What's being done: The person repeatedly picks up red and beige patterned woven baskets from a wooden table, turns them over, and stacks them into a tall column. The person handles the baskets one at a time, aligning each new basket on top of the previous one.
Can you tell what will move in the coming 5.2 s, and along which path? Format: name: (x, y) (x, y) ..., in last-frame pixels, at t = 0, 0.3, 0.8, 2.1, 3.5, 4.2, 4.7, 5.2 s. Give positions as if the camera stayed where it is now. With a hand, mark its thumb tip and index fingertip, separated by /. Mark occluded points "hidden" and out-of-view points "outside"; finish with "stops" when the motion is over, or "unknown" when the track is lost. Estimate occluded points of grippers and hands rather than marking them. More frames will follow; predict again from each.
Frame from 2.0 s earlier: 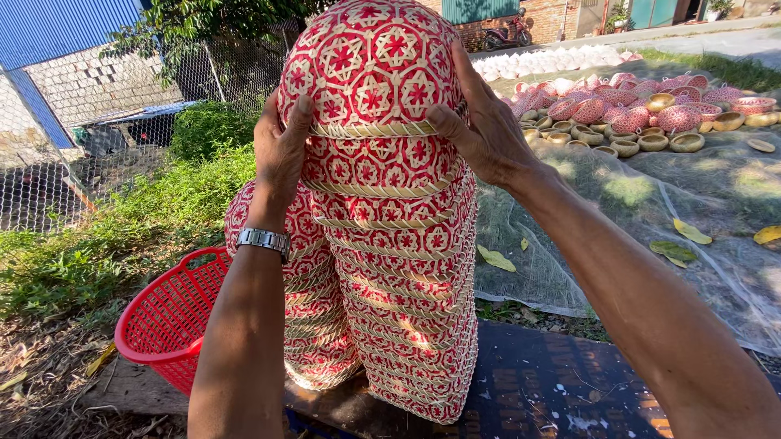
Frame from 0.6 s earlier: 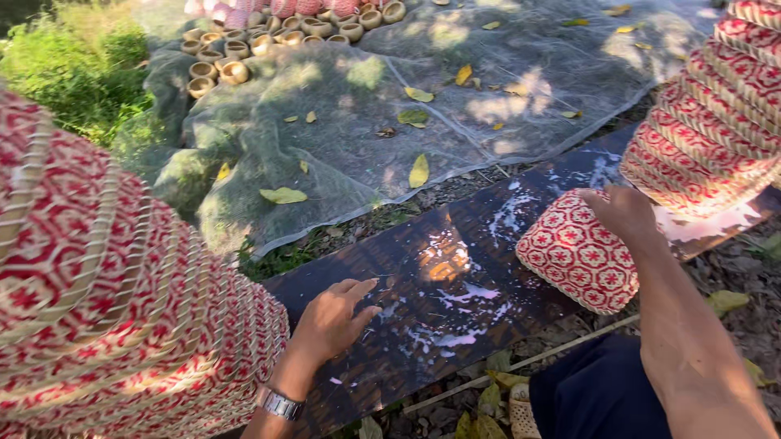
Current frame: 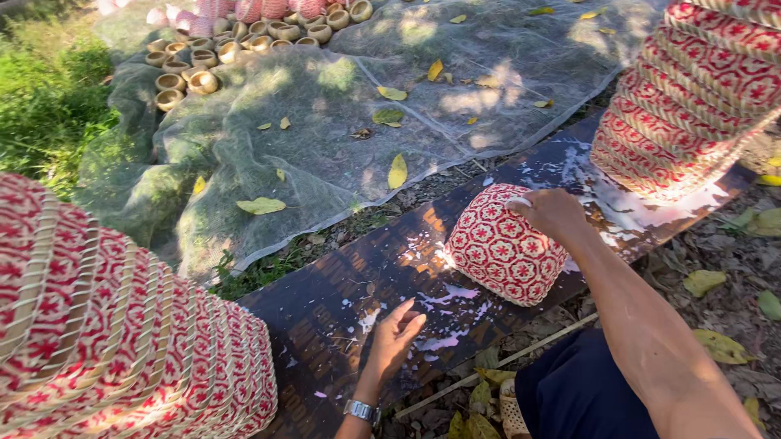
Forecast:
red and beige woven basket: (506, 245) (396, 285) (361, 277) (370, 288) (396, 307) (357, 277) hidden hidden
left hand: (422, 318)/(414, 296) (344, 304)/(360, 285) (291, 305)/(318, 284) (308, 321)/(304, 287) (354, 329)/(330, 302) (287, 413)/(262, 331) unknown
right hand: (507, 206)/(524, 205) (405, 238)/(431, 246) (414, 229)/(415, 236) (362, 316)/(344, 282) (371, 353)/(371, 297) (473, 260)/(446, 228) (28, 235)/outside unknown

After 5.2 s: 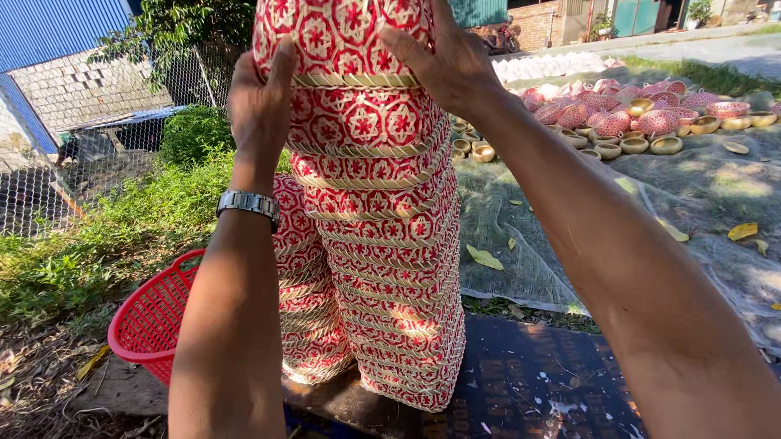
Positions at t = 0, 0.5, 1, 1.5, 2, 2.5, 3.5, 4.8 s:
red and beige woven basket: (345, 39) (350, 43) (349, 52) (359, 47) (366, 52) hidden hidden hidden
left hand: (288, 42)/(287, 53) (281, 66)/(277, 38) (282, 72)/(280, 53) (279, 74)/(275, 48) (279, 177)/(246, 150) (537, 384)/(545, 346) outside outside
right hand: (387, 41)/outside (387, 78)/outside (384, 82)/(405, 7) (416, 92)/(442, 17) (534, 240)/(535, 205) outside unknown

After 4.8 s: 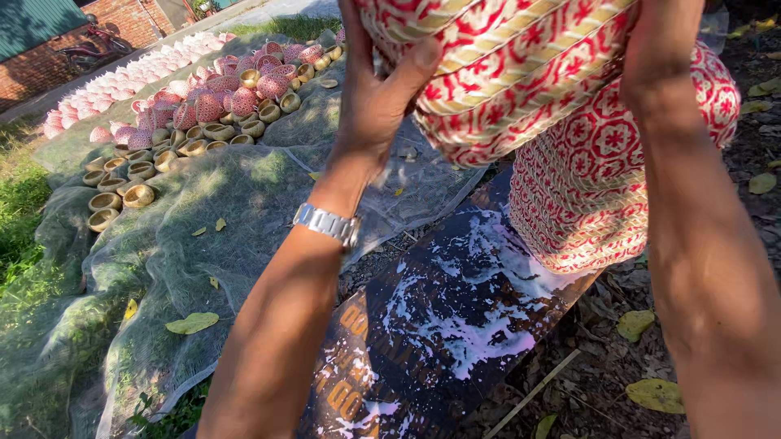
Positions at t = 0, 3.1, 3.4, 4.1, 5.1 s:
stack of red and beige woven baskets: (519, 71) (308, 383) stops
left hand: (425, 74)/outside outside outside outside outside

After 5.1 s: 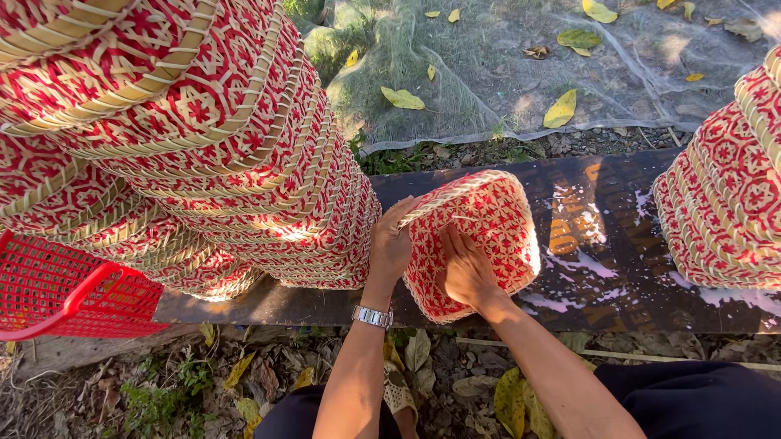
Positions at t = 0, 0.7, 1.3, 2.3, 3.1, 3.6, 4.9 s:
red and beige woven basket: (471, 244) (473, 241) (466, 250) (461, 229) (519, 191) (520, 169) (443, 234)
left hand: (406, 226)/(415, 200) (418, 228)/(394, 200) (411, 230)/(399, 196) (400, 227)/(379, 190) (419, 235)/(408, 210) (409, 213)/(391, 165) (454, 203)/(415, 188)
right hand: (447, 265)/(445, 227) (537, 210)/(552, 178) (449, 264)/(432, 230) (459, 245)/(453, 221) (627, 189)/(606, 168) (663, 166)/(600, 146) (471, 261)/(504, 235)

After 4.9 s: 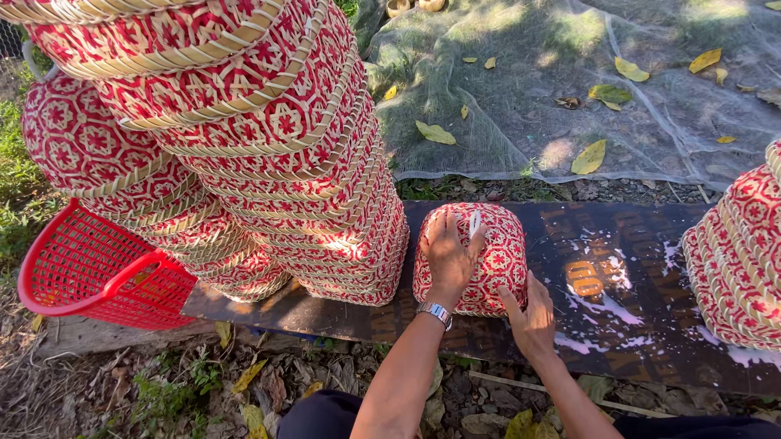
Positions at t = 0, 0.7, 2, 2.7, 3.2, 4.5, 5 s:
red and beige woven basket: (472, 259) (469, 281) stops
red and beige woven basket: hidden outside (765, 152) (636, 206) (608, 277) (607, 292) (600, 287)
left hand: (485, 230)/(448, 212) (462, 238)/(431, 215) (544, 205)/(579, 192) (485, 195)/(514, 186) (533, 232)/(536, 199) (539, 269)/(551, 233) (533, 269)/(541, 233)
right hand: (497, 288)/(530, 268) (702, 203)/(741, 179) (751, 175)/(774, 165) (689, 268)/(697, 224) (556, 347)/(545, 313) (567, 315)/(577, 267) (558, 307)/(570, 254)

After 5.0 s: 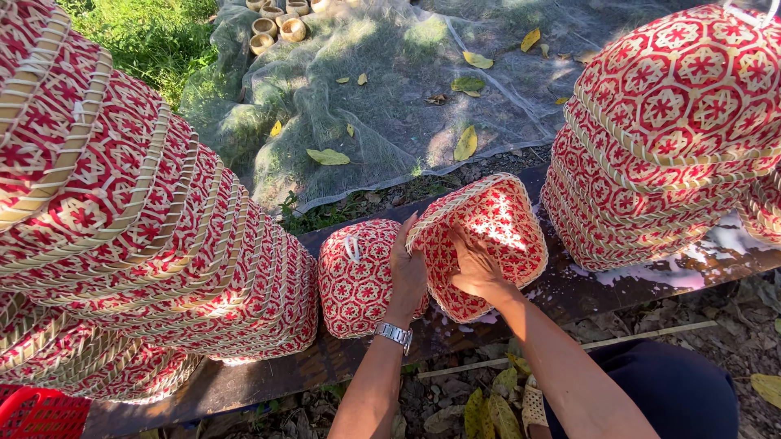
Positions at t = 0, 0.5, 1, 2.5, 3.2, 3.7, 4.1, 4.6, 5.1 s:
red and beige woven basket: (477, 246) (479, 224) (467, 129) (375, 255) (371, 263) (363, 270) stops
left hand: (421, 250)/(416, 217) (411, 242)/(403, 208) (368, 196)/(339, 164) (298, 276)/(301, 265) (310, 311)/(309, 295) (347, 317)/(339, 324) (362, 225)/(351, 229) (369, 182)/(355, 184) (362, 185)/(347, 181)
right hand: (455, 276)/(450, 227) (460, 242)/(452, 204) (450, 228)/(451, 206) (395, 257)/(407, 240) (454, 289)/(437, 278) (548, 272)/(543, 264) (496, 223)/(497, 210) (448, 191)/(451, 181) (439, 194)/(442, 186)

